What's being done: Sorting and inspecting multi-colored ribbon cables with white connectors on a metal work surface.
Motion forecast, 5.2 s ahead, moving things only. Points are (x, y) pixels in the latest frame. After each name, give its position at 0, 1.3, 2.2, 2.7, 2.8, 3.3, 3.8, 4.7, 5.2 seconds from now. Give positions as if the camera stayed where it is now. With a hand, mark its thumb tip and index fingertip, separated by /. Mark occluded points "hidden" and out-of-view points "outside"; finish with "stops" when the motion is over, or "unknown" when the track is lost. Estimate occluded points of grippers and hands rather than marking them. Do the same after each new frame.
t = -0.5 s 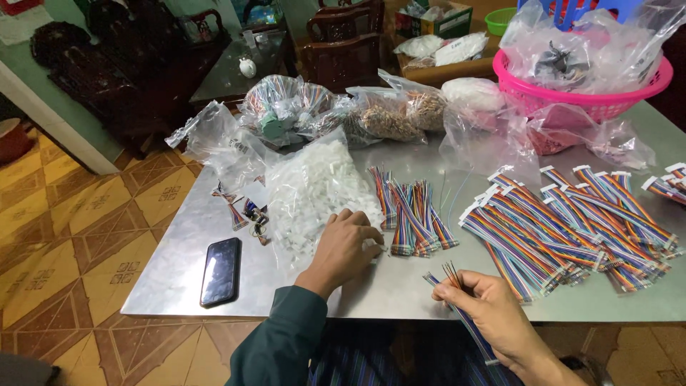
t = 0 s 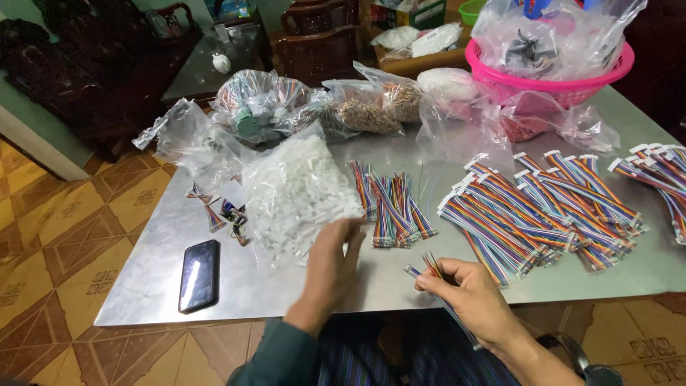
multi-colored ribbon cable: (448, 307) (430, 290) (429, 293) (427, 295) (428, 295) (421, 291) (416, 291) stops
left hand: (362, 235)/(365, 226) (391, 274)/(399, 268) (391, 277)/(398, 270) (391, 279)/(397, 271) (390, 280)/(397, 272) (393, 291)/(400, 275) (387, 293)/(395, 279) stops
right hand: (418, 278)/(421, 289) (412, 288)/(409, 294) (410, 291)/(412, 302) (409, 292)/(410, 303) (409, 293)/(416, 306) (412, 296)/(428, 310) (406, 295)/(412, 306) stops

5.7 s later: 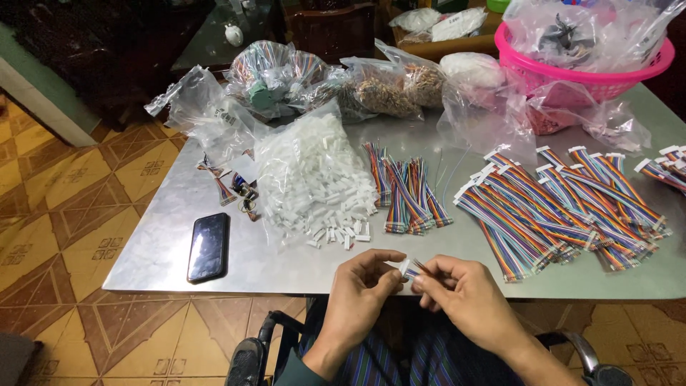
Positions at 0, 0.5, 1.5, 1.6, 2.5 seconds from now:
multi-colored ribbon cable: (424, 276) (427, 275) (434, 297) (437, 304) (444, 317)

